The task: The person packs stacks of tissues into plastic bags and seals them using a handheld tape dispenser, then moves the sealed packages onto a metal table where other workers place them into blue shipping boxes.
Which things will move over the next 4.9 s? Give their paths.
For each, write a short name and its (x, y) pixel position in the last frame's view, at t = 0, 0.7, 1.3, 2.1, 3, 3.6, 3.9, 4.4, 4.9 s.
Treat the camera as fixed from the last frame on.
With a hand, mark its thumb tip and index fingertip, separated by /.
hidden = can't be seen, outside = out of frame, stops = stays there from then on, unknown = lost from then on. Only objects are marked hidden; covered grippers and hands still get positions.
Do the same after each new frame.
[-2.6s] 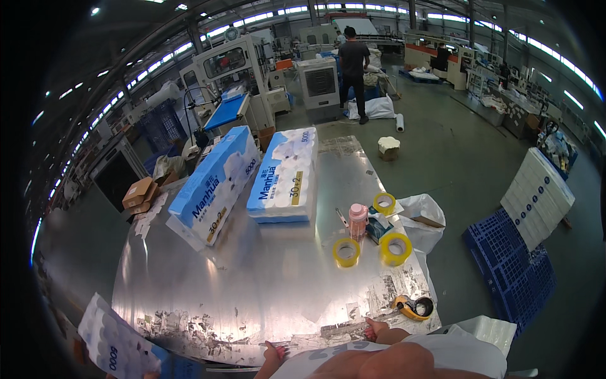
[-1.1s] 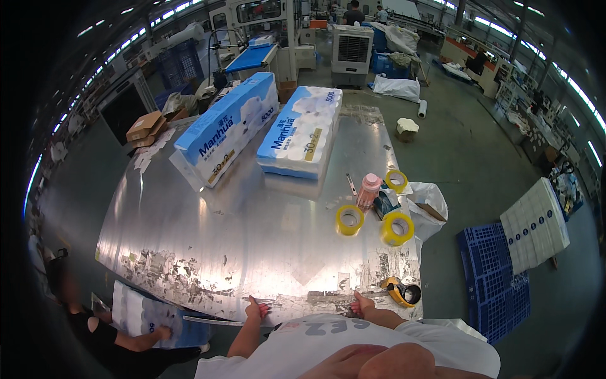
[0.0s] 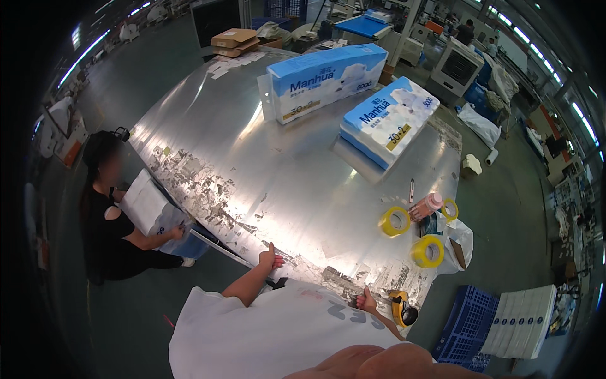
blue and white Manhua tissue pack: (390, 120) (390, 120) (390, 120) (389, 120) (386, 152) (404, 130) stops
blue and white Manhua tissue pack with handle flap: (327, 81) (327, 81) (327, 81) (327, 81) (327, 81) (327, 81) (320, 76) (328, 81) (349, 116)
left hand: (272, 242)/(281, 259) (273, 242)/(283, 258) (277, 250)/(283, 258) (291, 74)/(280, 66) (329, 167)/(330, 163) (323, 136)/(325, 130) (271, 123)/(272, 118) (275, 170)/(277, 169) (286, 156)/(294, 170)
right hand: (366, 287)/(359, 297) (368, 287)/(360, 297) (362, 213)/(361, 213) (384, 164)/(384, 169) (379, 193)/(384, 202) (371, 138)/(376, 138) (284, 89)/(287, 77) (280, 89)/(283, 90) (321, 167)/(326, 171)

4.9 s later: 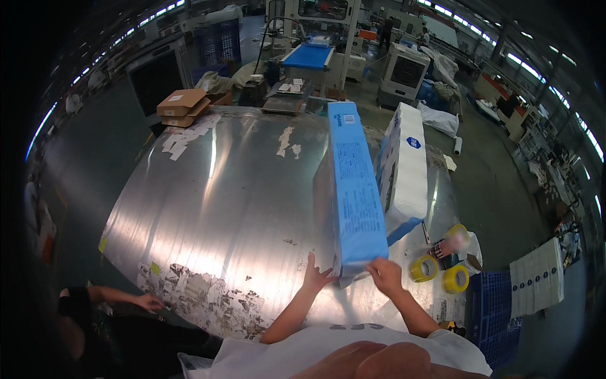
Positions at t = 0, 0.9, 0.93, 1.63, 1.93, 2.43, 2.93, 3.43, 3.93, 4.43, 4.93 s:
blue and white Manhua tissue pack with handle flap: (354, 186) (363, 208) (363, 205) (380, 156) (375, 169) (379, 180) stops
left hand: (309, 254)/(314, 260) (350, 231)/(348, 209) (350, 225)/(348, 203) (340, 243)/(343, 242) (307, 325)/(313, 325) (305, 243)/(299, 223) (316, 307)/(322, 310) (315, 319)/(328, 320) stops
right hand: (369, 268)/(373, 270) (345, 304)/(345, 307) (345, 297)/(346, 299) (379, 208)/(380, 209) (369, 232)/(374, 220) (388, 317)/(386, 315) stops

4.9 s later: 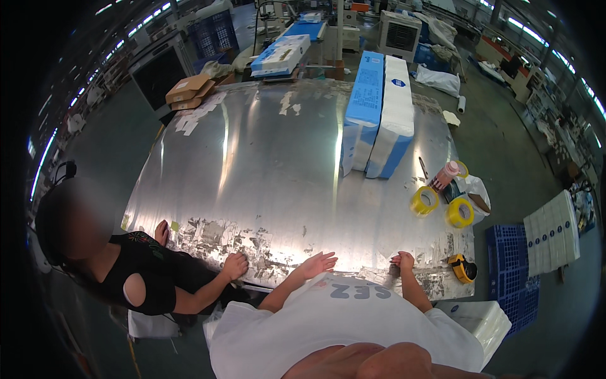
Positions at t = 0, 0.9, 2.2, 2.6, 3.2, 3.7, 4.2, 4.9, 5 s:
left hand: (323, 252)/(335, 254) (338, 237)/(347, 234) (206, 348)/(225, 362) (230, 254)/(233, 255) (327, 266)/(333, 261) stops

